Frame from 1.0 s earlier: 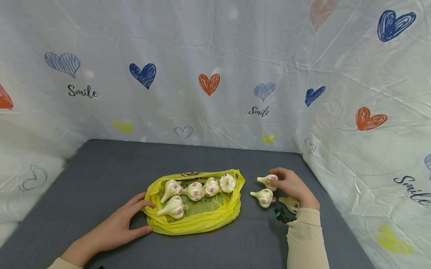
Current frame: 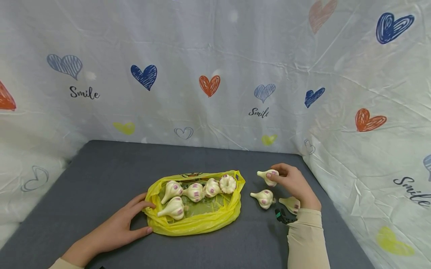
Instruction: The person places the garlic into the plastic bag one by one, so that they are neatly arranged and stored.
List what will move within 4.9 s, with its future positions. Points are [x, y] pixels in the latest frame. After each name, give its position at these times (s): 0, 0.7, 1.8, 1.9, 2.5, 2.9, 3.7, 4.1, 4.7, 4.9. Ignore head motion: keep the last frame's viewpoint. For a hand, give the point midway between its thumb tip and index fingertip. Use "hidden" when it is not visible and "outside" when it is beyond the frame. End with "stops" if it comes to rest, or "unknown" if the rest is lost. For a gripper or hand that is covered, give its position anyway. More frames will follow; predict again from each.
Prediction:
white garlic bulb with purple marks: [270, 177] [269, 175] [269, 172] [269, 172] [267, 169] [264, 167] [246, 169] [240, 170] [225, 176] [220, 178]
right hand: [267, 172] [267, 170] [266, 168] [266, 168] [264, 165] [259, 164] [242, 168] [236, 169] [220, 176] [215, 179]

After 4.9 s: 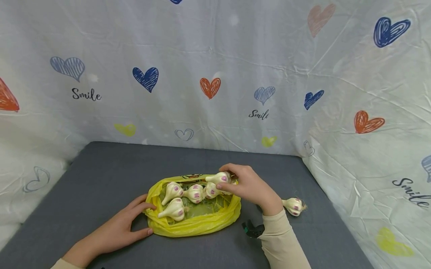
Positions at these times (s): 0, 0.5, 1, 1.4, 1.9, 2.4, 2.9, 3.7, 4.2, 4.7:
white garlic bulb with purple marks: [221, 179] [209, 186] [204, 192] [199, 197] [195, 200] [193, 209] stops
right hand: [215, 180] [205, 187] [198, 194] [192, 198] [189, 202] [188, 204] [188, 204] [188, 201] [204, 183] [226, 178]

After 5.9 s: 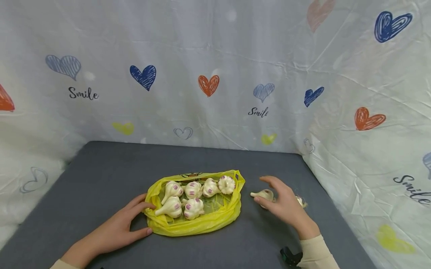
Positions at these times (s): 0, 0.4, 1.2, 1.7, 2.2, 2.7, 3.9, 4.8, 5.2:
white garlic bulb with purple marks: [265, 197] [265, 197] [264, 198] [265, 197] [264, 197] [263, 194] [244, 188] [227, 194] [222, 196]
right hand: [255, 188] [262, 193] [261, 198] [261, 198] [261, 197] [261, 194] [243, 189] [226, 195] [221, 197]

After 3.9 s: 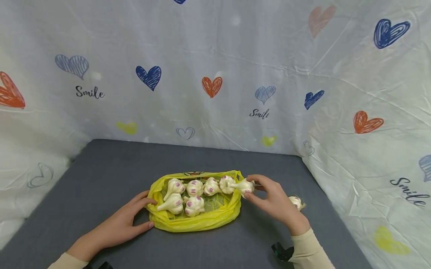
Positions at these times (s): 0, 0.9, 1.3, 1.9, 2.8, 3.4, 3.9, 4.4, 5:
white garlic bulb with purple marks: [244, 187] [229, 192] [223, 195] [218, 199] stops
right hand: [243, 189] [227, 193] [222, 195] [215, 199] [212, 204] [212, 204] [213, 203] [213, 201] [224, 198]

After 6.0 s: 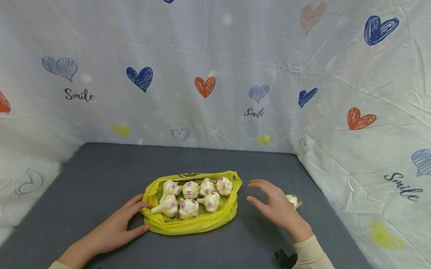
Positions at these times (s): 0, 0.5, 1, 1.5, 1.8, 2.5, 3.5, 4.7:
white garlic bulb with brown roots: [292, 200] [292, 200] [292, 200] [292, 200] [289, 204] [287, 205] [286, 205] [273, 199]
right hand: [245, 194] [259, 195] [272, 194] [281, 198] [284, 201] [283, 204] [282, 204] [271, 197]

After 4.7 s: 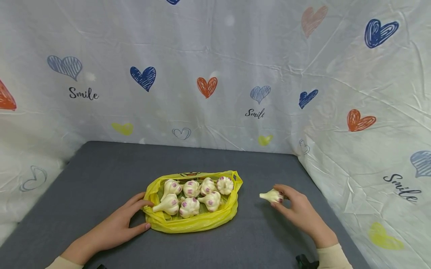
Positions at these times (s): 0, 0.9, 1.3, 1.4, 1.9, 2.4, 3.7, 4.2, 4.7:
white garlic bulb with brown roots: [274, 197] [260, 193] [257, 192] [255, 192] [247, 193] [241, 193] [232, 195] [225, 197] [219, 198]
right hand: [271, 196] [257, 193] [253, 194] [252, 194] [244, 194] [238, 195] [227, 195] [221, 197] [216, 199]

